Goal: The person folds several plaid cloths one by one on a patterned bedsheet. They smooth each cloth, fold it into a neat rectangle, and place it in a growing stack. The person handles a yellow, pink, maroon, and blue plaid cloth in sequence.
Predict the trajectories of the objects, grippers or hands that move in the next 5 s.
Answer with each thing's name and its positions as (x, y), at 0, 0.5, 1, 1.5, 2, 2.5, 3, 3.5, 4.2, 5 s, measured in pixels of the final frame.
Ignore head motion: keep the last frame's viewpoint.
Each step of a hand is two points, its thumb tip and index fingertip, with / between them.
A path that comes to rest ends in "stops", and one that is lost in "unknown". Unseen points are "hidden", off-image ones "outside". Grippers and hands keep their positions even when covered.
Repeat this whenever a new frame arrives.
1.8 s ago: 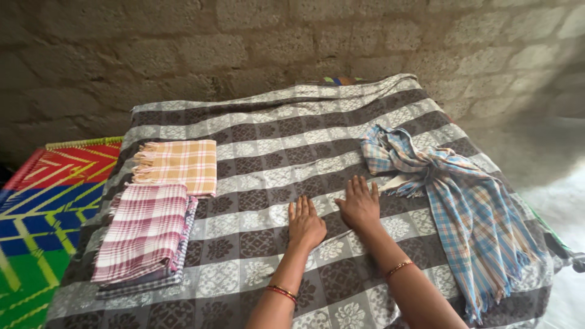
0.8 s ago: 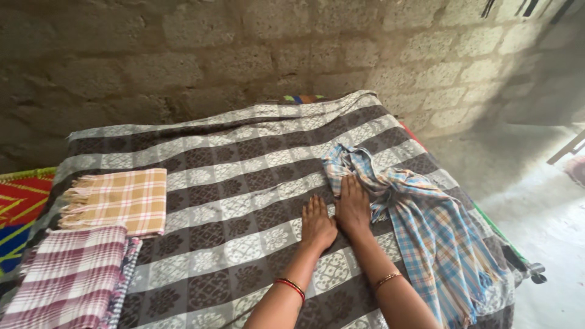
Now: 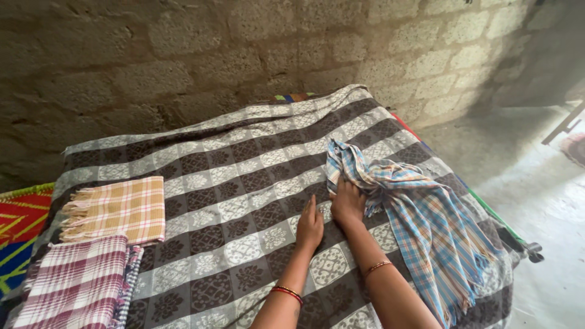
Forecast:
blue plaid fringed cloth: (407, 199) (400, 200) (380, 209) (365, 211) (349, 209) (312, 209) (260, 219) (222, 231) (244, 231) (255, 238)
left hand: (319, 212)/(313, 195) (310, 208)/(303, 196) (290, 216)/(285, 205) (273, 225)/(267, 212) (264, 235)/(261, 222) (240, 243)/(232, 226) (219, 259)/(203, 246) (223, 259)/(197, 246) (232, 262)/(216, 237) (257, 263)/(255, 265)
right hand: (330, 195)/(341, 176) (324, 215)/(322, 207) (306, 236)/(300, 229) (318, 229)/(327, 195) (325, 220)/(323, 197) (297, 222)/(294, 201) (252, 229)/(249, 209) (215, 232)/(204, 219) (286, 222)/(278, 221) (305, 225)/(294, 213)

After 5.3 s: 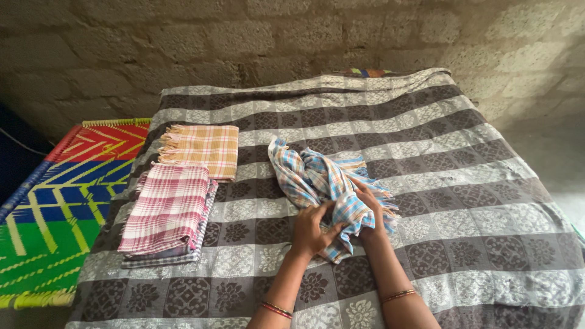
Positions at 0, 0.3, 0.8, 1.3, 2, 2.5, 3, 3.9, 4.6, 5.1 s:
blue plaid fringed cloth: (329, 190) (328, 190) (326, 190) (326, 193) (325, 193) (325, 191) (325, 196) (324, 195) (329, 161) (330, 138)
left hand: (344, 223)/(333, 202) (321, 210)/(325, 207) (315, 207)/(313, 197) (310, 202)/(319, 216) (313, 204)/(320, 210) (295, 199)/(311, 202) (284, 199)/(298, 196) (277, 200)/(285, 193) (259, 162)/(261, 153) (216, 133)/(223, 130)
right hand: (360, 194)/(350, 180) (362, 191)/(355, 182) (356, 194)/(351, 210) (354, 193)/(355, 196) (345, 199)/(345, 208) (340, 203)/(342, 205) (358, 195)/(346, 197) (384, 187)/(369, 175) (389, 164)/(393, 133) (419, 134)/(427, 102)

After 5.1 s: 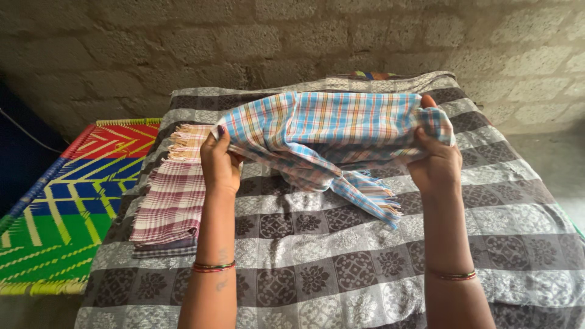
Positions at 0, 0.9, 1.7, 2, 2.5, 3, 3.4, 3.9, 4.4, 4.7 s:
blue plaid fringed cloth: (334, 135) (349, 98) (332, 125) (325, 93) (315, 98) (319, 219) (318, 216) (320, 211) (329, 215) (329, 215)
left hand: (225, 130)/(232, 127) (196, 49)/(195, 29) (227, 8)/outside outside (196, 111)/(196, 83) (246, 232)/(251, 231) (286, 226)/(297, 223) (356, 239)/(363, 235) (373, 281)/(367, 259) (359, 299)/(354, 286)
right hand: (419, 132)/(426, 101) (583, 39)/(537, 1) (457, 15)/(449, 6) outside (466, 81)/(445, 37) (414, 215)/(392, 200) (351, 226)/(354, 197) (346, 207)/(353, 194) (290, 253)/(283, 232) (311, 238)/(307, 235)

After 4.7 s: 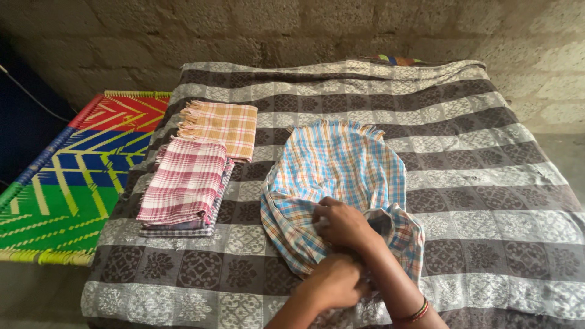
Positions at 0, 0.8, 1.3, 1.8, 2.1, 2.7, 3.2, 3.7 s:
blue plaid fringed cloth: (340, 203) (347, 211) (361, 211) (359, 213) (363, 213) stops
left hand: (366, 289)/(361, 276) (277, 194)/(268, 181) (301, 179)/(304, 161) (317, 179)/(310, 168) (327, 188)/(329, 186) (341, 204)/(347, 198) (343, 216)/(349, 206) (350, 209)/(344, 208)
right hand: (320, 225)/(316, 221) (390, 205)/(392, 209) (343, 213)/(335, 200) (398, 186)/(395, 194) (396, 191)/(398, 192) (395, 196)/(388, 201) (384, 200)/(382, 199) (387, 203)/(383, 205)

